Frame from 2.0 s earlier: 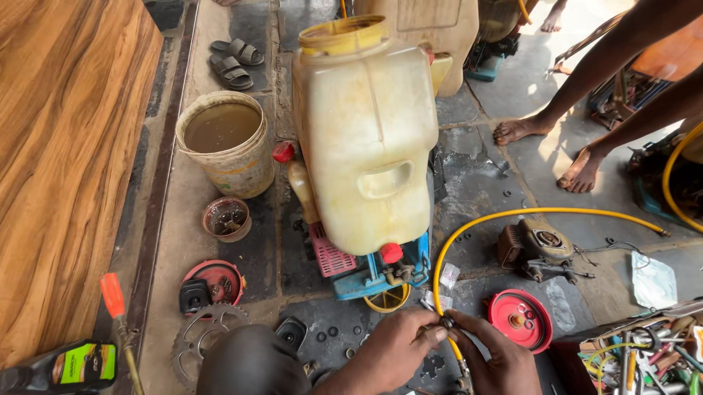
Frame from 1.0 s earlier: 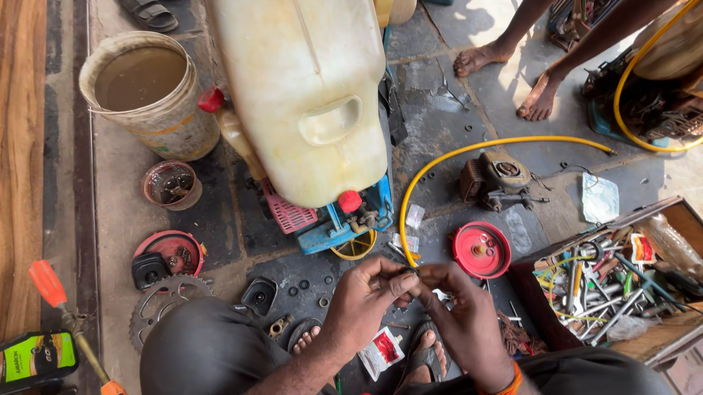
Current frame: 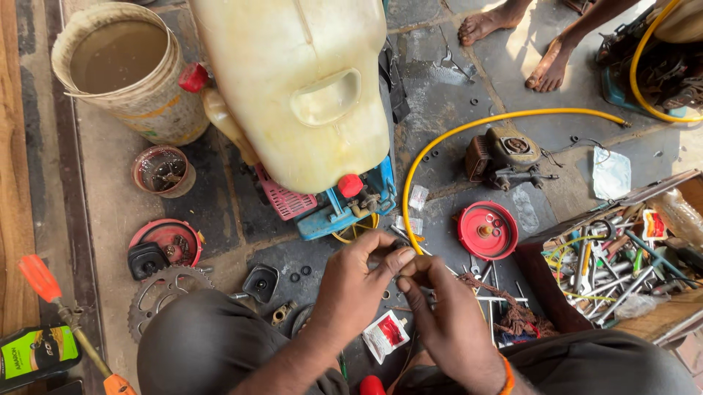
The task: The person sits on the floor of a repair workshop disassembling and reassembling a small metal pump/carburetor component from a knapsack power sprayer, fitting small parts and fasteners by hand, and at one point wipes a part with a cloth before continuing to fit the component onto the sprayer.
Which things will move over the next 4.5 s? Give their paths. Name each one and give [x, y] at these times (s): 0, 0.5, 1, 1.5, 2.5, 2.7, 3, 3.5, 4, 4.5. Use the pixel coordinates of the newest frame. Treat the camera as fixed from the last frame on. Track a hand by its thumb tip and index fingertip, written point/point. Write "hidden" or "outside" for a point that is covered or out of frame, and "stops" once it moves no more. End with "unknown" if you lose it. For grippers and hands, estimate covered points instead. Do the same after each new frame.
small dark bushing seal: [420, 261] [419, 261] hidden hidden hidden [384, 289] stops
blue and brown cloth rag: [518, 318] [518, 318] [518, 318] [518, 318] [502, 307] [491, 305] [534, 262] [431, 254] [429, 270] [473, 249]
left hand: [408, 258]/[400, 256] [405, 256]/[416, 266] [411, 262]/[390, 249] [358, 223]/[357, 222] [433, 253]/[423, 252] [421, 249]/[410, 249] [429, 244]/[428, 249] [424, 213]/[461, 223] [417, 231]/[427, 239] [460, 245]/[482, 251]
right hand: [407, 286]/[413, 271] [420, 282]/[426, 251] [413, 278]/[413, 255] [371, 307]/[374, 299] [516, 291]/[541, 307] [500, 294]/[522, 311] [545, 235]/[531, 234] [444, 246]/[447, 224] [421, 296]/[420, 274] [475, 252]/[474, 236]

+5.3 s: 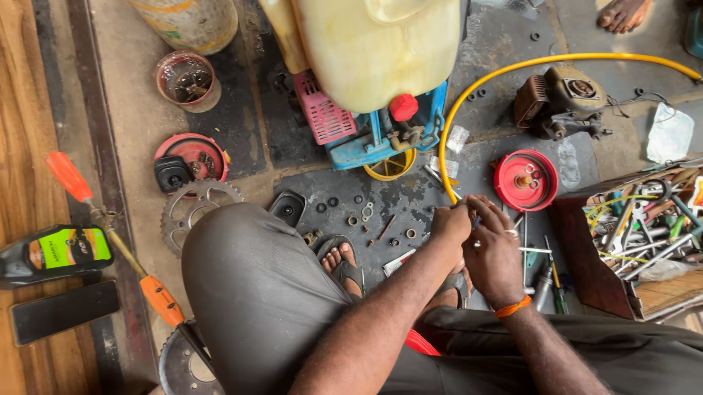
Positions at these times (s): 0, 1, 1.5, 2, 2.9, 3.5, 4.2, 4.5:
small metal ring: [358, 200] [358, 200] hidden hidden hidden hidden hidden [450, 203]
blue and brown cloth rag: [472, 223] [536, 265] stops
left hand: [467, 188]/[479, 207] [215, 233]/[194, 212] [216, 220]/[201, 201] [218, 220]/[202, 199] [453, 190]/[440, 178] [461, 197]/[460, 204] [459, 195]/[460, 202] [458, 193]/[465, 200]
right hand: [467, 239]/[467, 226] [368, 197]/[366, 188] [353, 197]/[355, 186] [345, 213]/[346, 205] [434, 214]/[433, 198] [464, 215]/[480, 196] [469, 208]/[461, 191] [472, 196]/[463, 195]

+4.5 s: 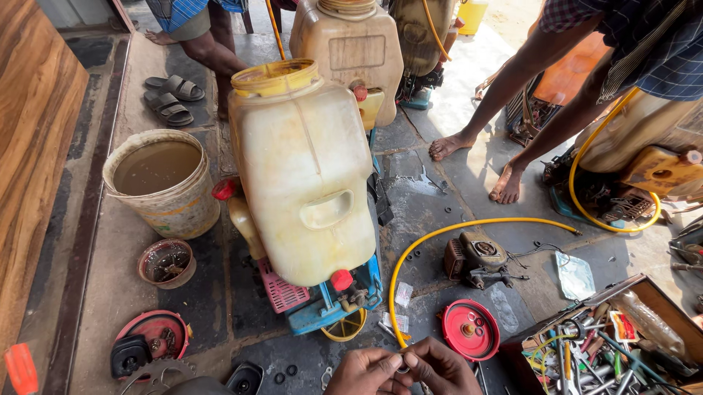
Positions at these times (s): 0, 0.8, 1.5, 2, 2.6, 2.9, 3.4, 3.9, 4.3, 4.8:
small metal ring: [403, 366] [409, 370] [394, 367] [390, 357] [374, 340] [376, 341] [380, 374] hidden hidden hidden
left hand: [396, 358]/[406, 364] [389, 360]/[405, 378] [381, 363]/[390, 367] [383, 357]/[387, 358] [368, 339]/[375, 337] [369, 341]/[376, 343] [375, 372]/[376, 374] [253, 294]/[271, 287] [235, 297]/[253, 289] [203, 293]/[234, 277]
right hand: [411, 360]/[405, 359] [406, 389]/[406, 357] [394, 374]/[391, 361] [407, 363]/[394, 353] outside outside [367, 394]/[373, 354] [333, 386]/[338, 372] outside/[313, 377] [413, 297]/[455, 280]

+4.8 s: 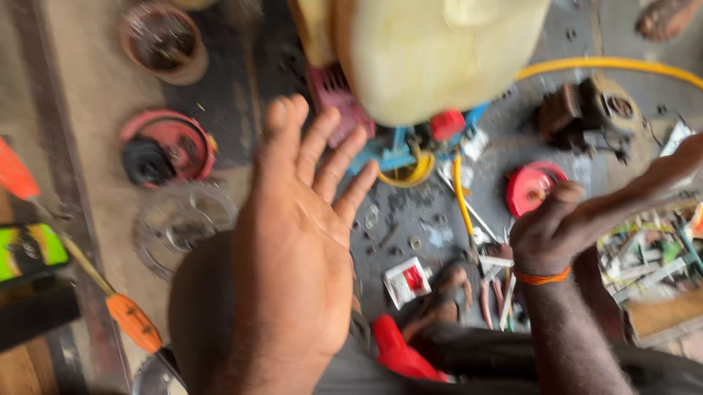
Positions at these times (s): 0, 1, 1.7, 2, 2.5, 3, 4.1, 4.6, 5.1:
flanged metal pump housing: hidden hidden [488, 283] [472, 291] [457, 245] [428, 234] [394, 240] [406, 231] [406, 235]
left hand: [268, 121]/[306, 86] [197, 153]/[250, 126] [497, 249]/[467, 236] [484, 239]/[492, 272] [450, 216]/[464, 236] [409, 205]/[427, 202] [385, 198]/[396, 208] [400, 191]/[409, 199] [397, 194]/[406, 204]
right hand: [562, 163]/[664, 155] [309, 257]/[303, 243] [490, 256]/[456, 249] [482, 259]/[462, 231] [580, 276]/[566, 261] [465, 238]/[468, 221] [534, 181]/[542, 180] [547, 177]/[552, 177] [550, 178]/[552, 177]

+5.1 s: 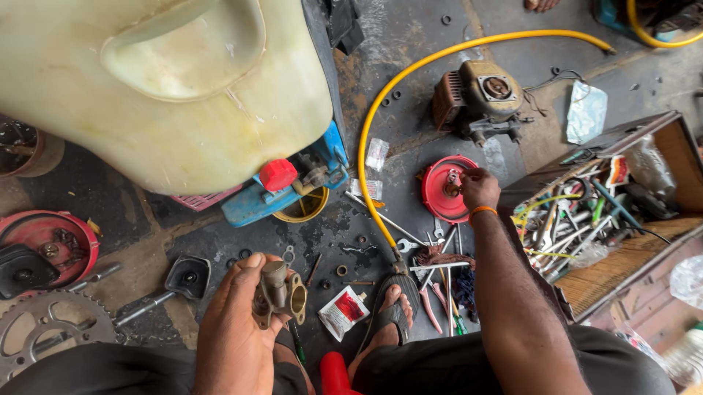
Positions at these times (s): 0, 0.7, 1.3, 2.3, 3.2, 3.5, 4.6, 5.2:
flanged metal pump housing: [280, 294] [282, 286] [295, 287] [312, 283] [315, 286] [330, 283] [304, 284] [321, 281]
left hand: [250, 260]/[270, 263] [253, 251]/[276, 258] [265, 260]/[291, 263] [289, 248]/[313, 256] [293, 248]/[316, 260] [309, 248]/[330, 256] [277, 246]/[304, 254] [296, 237]/[316, 232]
right hand: [461, 169]/[464, 166] [442, 178]/[452, 168] [430, 196]/[447, 209] [445, 198]/[456, 197] [436, 207]/[448, 212] [474, 178]/[471, 181] [438, 195]/[459, 194] [407, 182]/[415, 187]

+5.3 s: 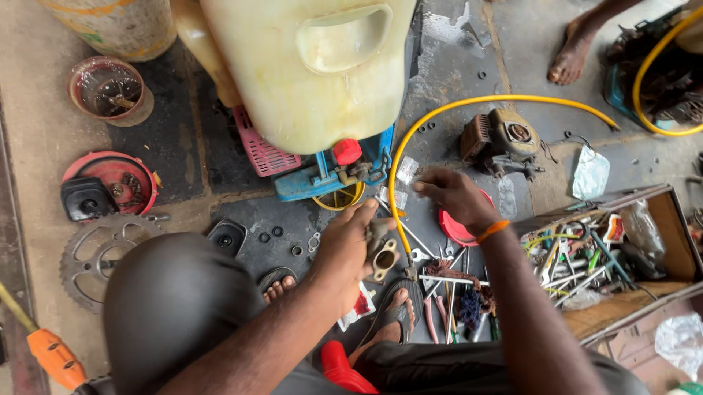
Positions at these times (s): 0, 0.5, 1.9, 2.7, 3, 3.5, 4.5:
flanged metal pump housing: [380, 249] [381, 281] [374, 267] [366, 265] [365, 265] [367, 280] [387, 278]
small thin washer: hidden hidden [391, 286] [370, 282] [367, 284] hidden hidden
left hand: [369, 203]/[380, 205] [375, 236]/[391, 246] [362, 233]/[382, 250] [352, 228]/[374, 240] [352, 228]/[373, 242] [367, 238]/[385, 254] [374, 236]/[402, 254]
right hand: [413, 185]/[416, 190] [397, 258]/[388, 226] [393, 293]/[402, 278] [354, 338]/[368, 280] [355, 347]/[363, 279] [439, 275]/[423, 249] [422, 273]/[421, 268]

